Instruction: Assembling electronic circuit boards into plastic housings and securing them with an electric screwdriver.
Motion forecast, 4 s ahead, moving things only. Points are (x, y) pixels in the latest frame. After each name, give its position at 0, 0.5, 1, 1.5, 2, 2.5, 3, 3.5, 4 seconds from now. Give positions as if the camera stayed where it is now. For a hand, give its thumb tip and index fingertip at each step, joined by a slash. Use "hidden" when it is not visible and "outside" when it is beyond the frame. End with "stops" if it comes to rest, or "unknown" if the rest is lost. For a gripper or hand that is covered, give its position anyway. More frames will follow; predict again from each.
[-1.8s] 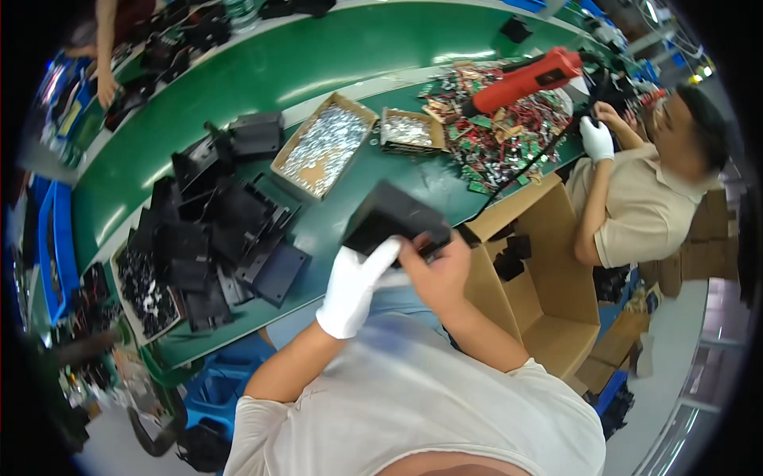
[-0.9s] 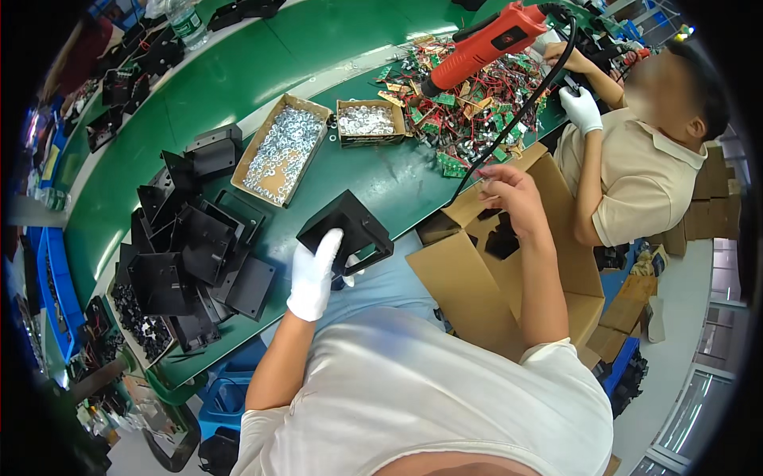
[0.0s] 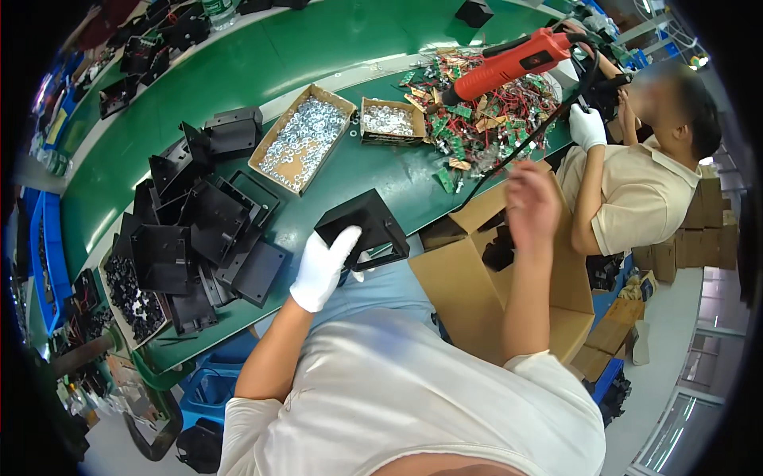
black plastic housing: (364, 230) (370, 237) (373, 243) (369, 240) (368, 233) (361, 237) (371, 233) (361, 234) (365, 222)
green circuit board with wires: (520, 170) (516, 208) (449, 206) (417, 201) (420, 206) (389, 219) (361, 192) (339, 195) (349, 183)
left hand: (355, 225)/(358, 215) (350, 240)/(354, 221) (346, 233)/(351, 202) (339, 235)/(344, 205) (343, 231)/(345, 204) (334, 226)/(339, 196) (337, 219)/(341, 203) (330, 220)/(334, 199) (367, 283)/(356, 252)
right hand: (528, 171)/(522, 159) (548, 215)/(540, 201) (409, 251)/(409, 245) (391, 255)/(391, 251) (387, 250)/(390, 248) (375, 245)/(381, 245) (390, 263)/(382, 261) (388, 268)/(379, 279) (394, 256)/(386, 269)

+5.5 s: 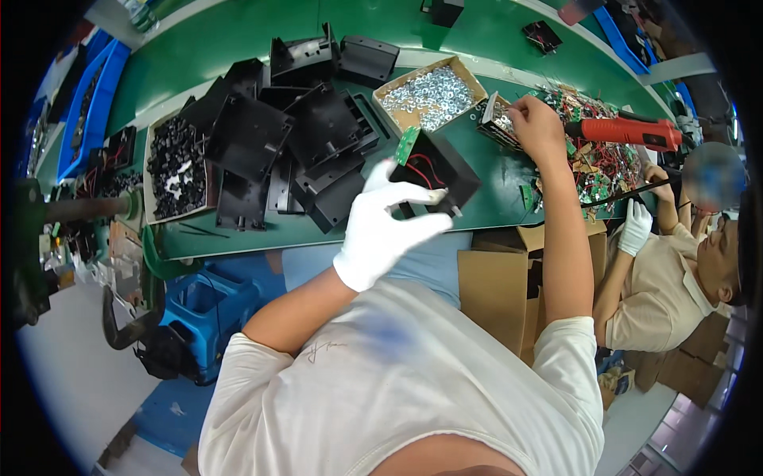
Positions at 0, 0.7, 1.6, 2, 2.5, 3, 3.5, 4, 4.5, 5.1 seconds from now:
black plastic housing: (436, 174) (455, 174) (444, 188) (444, 188) (448, 187) (448, 186) (441, 177) (448, 182) (452, 187) (467, 148)
green circuit board with wires: (407, 145) (426, 142) (421, 165) (421, 163) (420, 162) (423, 163) (416, 159) (418, 162) (423, 164) (428, 120)
red electric screwdriver: (622, 132) (622, 132) (622, 132) (622, 132) (622, 132) (626, 134) (603, 236) (573, 242) (564, 268) (632, 298)
small metal washer: (508, 108) (517, 204) (457, 199) (458, 199) (461, 198) (462, 196) (455, 183) hidden hidden hidden
small metal nut: hidden hidden hidden (444, 93) (465, 200) (463, 196) (456, 183) hidden hidden hidden
left hand: (433, 213)/(437, 195) (452, 220)/(449, 206) (437, 205)/(446, 205) (436, 204)/(444, 205) (443, 205)/(449, 210) (441, 199)/(448, 200) (436, 193)/(447, 194) (441, 195)/(448, 197) (445, 201)/(452, 204) (485, 198)/(448, 157)
right hand: (513, 115)/(514, 112) (519, 190)/(522, 177) (458, 101)/(456, 95) (449, 102)/(448, 94) (475, 205)/(484, 187) (619, 131)/(620, 125) (632, 243)/(630, 206) (604, 276)/(600, 233) (578, 322)/(571, 277) (668, 364)/(694, 316)

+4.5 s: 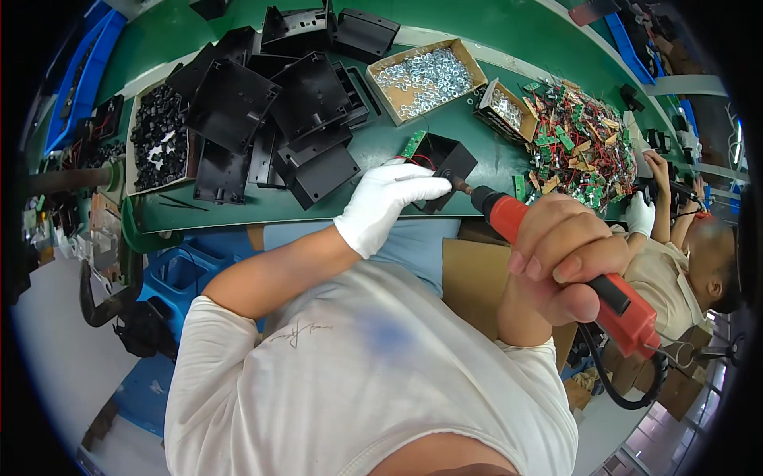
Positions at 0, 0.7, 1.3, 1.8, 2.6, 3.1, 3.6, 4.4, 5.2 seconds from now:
black plastic housing: (442, 170) (463, 130) (408, 100) (130, 53) (75, 76) hidden hidden hidden hidden
green circuit board with wires: (414, 144) (424, 97) (404, 34) (100, 29) (63, 92) hidden hidden hidden hidden
red electric screwdriver: (566, 264) (625, 302) (629, 132) stops
black plastic housing: (209, 6) (209, 6) (209, 6) (209, 6) (209, 6) (209, 6) hidden hidden (352, 98)
left hand: (435, 183)/(442, 188) (477, 183)/(441, 137) (395, 155)/(376, 97) (145, 94)/(101, 69) (94, 59)/(85, 74) (53, 113)/(52, 131) (105, 51)/(102, 58) (92, 32)/(92, 41) (327, 47)/(361, 14)
right hand: (572, 324)/(566, 274) (656, 375)/(686, 330) (503, 156)/(498, 157) (483, 155)/(480, 154) (480, 155)/(478, 156) (483, 164)/(482, 166) (487, 163)/(486, 167) (480, 165)/(480, 167) (383, 149)/(432, 45)

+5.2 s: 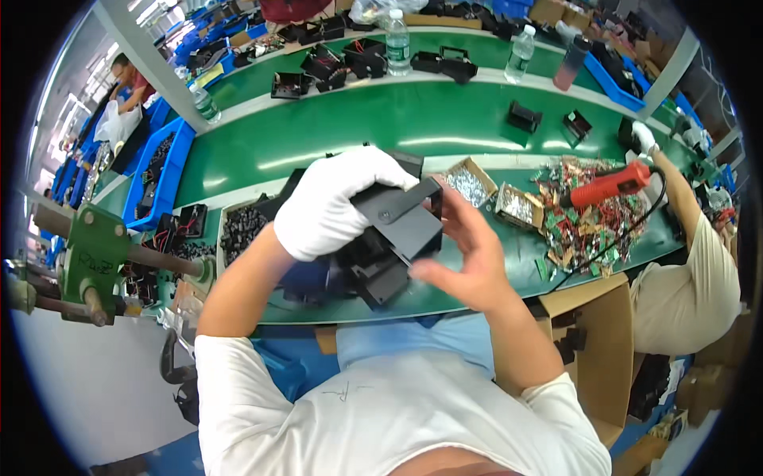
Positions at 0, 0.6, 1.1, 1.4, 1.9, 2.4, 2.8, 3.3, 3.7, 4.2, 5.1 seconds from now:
black plastic housing: (399, 221) (458, 279) (501, 297) (459, 297) (460, 301) (464, 319) (473, 301) (472, 296) (494, 295) (490, 294) (481, 283)
tan-backed circuit board with wires: hidden hidden hidden hidden (548, 261) (524, 258) (496, 271) (540, 280) (479, 283) (481, 284) (470, 251)
left hand: (379, 201)/(396, 179) (445, 271)/(460, 254) (485, 306)/(483, 274) (462, 280)/(468, 277) (459, 291)/(464, 284) (468, 305)/(476, 277) (461, 288)/(466, 258) (461, 279)/(471, 256) (472, 277)/(475, 259) (472, 276)/(473, 262) (471, 260)/(479, 244)
right hand: (423, 265)/(443, 188) (476, 289)/(493, 285) (500, 306)/(519, 292) (535, 302)/(545, 279) (552, 280)/(560, 266) (532, 288)/(541, 269) (520, 287)/(526, 273) (529, 290)/(531, 279) (495, 306)/(493, 297) (487, 300)/(494, 300) (500, 307)/(489, 310)

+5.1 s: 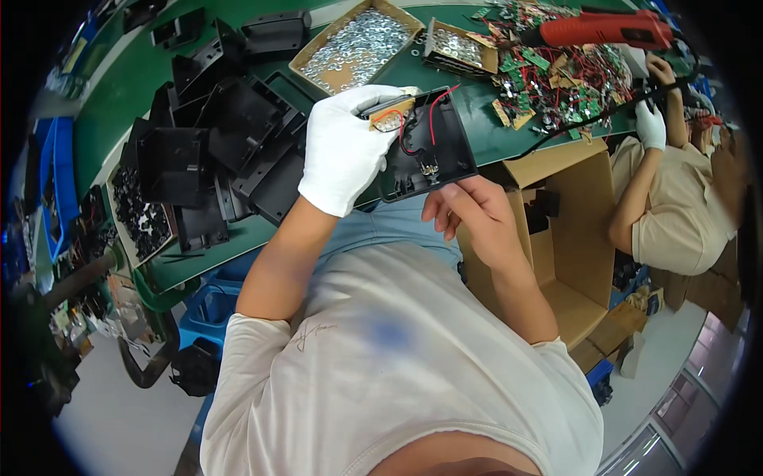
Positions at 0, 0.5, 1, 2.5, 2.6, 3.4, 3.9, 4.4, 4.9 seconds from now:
black plastic housing: (426, 145) (425, 142) (426, 154) (390, 133) (391, 131) (391, 128) (392, 128) (395, 133) (393, 134)
tan-backed circuit board with wires: (392, 113) (391, 106) (390, 128) (370, 171) (370, 170) (369, 166) (371, 167) (375, 176) (372, 173)
small metal washer: hidden hidden hidden hidden hidden (473, 40) (471, 46) (412, 135) (405, 132)
left hand: (395, 126)/(405, 100) (389, 130)/(402, 92) (411, 208)/(422, 158) (383, 143)/(393, 138) (383, 141)/(393, 137) (383, 138)/(396, 136) (384, 137)/(393, 134) (392, 146)/(399, 146) (388, 146)/(402, 139)
right hand: (451, 185)/(436, 190) (444, 192)/(432, 209) (444, 206)/(433, 214) (474, 48)/(471, 40) (474, 45)/(473, 37) (483, 47)/(483, 45) (475, 58)/(473, 51) (424, 133)/(423, 120) (373, 56)/(371, 51)

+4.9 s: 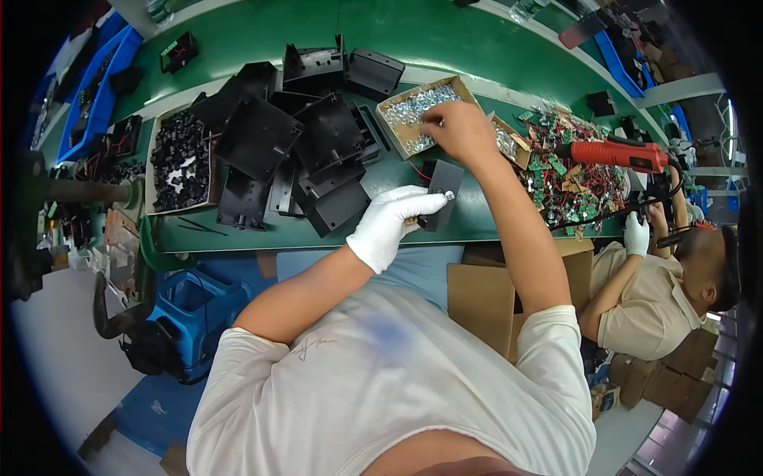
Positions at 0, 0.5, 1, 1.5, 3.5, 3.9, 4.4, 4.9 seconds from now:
red electric screwdriver: (613, 155) (613, 155) (613, 155) (613, 155) (570, 256) (559, 233) (568, 269) (617, 269)
black plastic housing: (440, 194) (438, 194) (434, 190) (442, 196) (442, 191) (446, 192) (455, 193) (426, 163)
small metal nut: hidden (421, 131) (458, 139) (460, 202) (456, 194) hidden hidden hidden
left hand: (434, 202)/(444, 201) (431, 200)/(441, 198) (430, 196)/(439, 194) (438, 205)/(445, 205) (440, 193)/(446, 200) (446, 197)/(449, 204) (460, 202)/(461, 205) (427, 212)/(413, 159)
right hand: (436, 125)/(435, 120) (427, 127)/(428, 125) (462, 152)/(462, 141) (477, 197)/(486, 190) (559, 239)/(572, 222) (546, 253)/(536, 228) (575, 267)/(552, 248) (631, 279)/(634, 217)

